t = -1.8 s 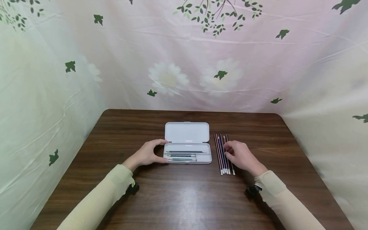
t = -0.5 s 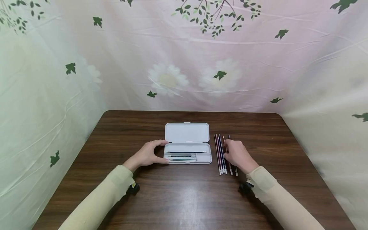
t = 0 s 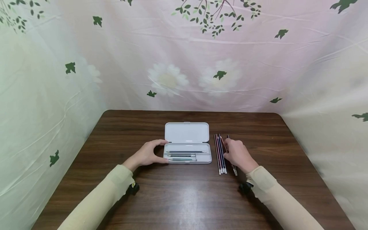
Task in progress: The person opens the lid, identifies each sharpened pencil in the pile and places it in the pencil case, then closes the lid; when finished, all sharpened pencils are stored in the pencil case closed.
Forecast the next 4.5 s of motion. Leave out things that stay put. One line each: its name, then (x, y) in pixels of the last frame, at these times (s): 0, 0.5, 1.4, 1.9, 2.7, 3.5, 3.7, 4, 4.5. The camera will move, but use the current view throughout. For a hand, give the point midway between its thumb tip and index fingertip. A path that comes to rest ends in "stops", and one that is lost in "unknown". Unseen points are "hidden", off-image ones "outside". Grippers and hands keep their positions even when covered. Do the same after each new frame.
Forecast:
pink striped pencil: (229, 155) (230, 152) (223, 145) (206, 144) (186, 148) stops
right hand: (229, 151) (231, 150) (225, 146) (209, 146) (188, 147) (222, 147) stops

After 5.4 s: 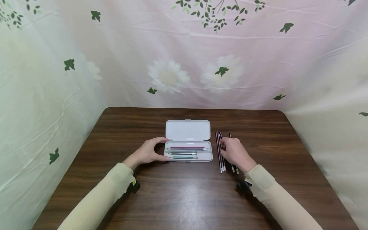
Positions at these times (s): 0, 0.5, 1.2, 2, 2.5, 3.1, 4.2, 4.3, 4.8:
dark blue pencil: (223, 152) (222, 152) (225, 150) (221, 145) (207, 144) (188, 144) stops
right hand: (225, 148) (226, 149) (228, 151) (222, 147) (210, 145) (192, 145) (209, 139) (208, 139) (204, 146)

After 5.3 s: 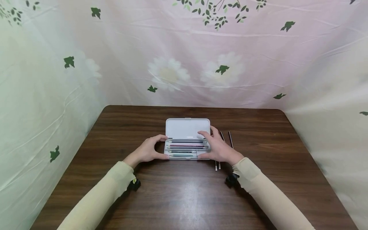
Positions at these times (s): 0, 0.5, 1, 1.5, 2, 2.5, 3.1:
white pencil case: (188, 139) (188, 138) (188, 138) (187, 138) (187, 141) (188, 147) (188, 148)
right hand: (200, 145) (201, 142) (201, 143) (206, 138) (208, 139) (212, 142) (211, 152)

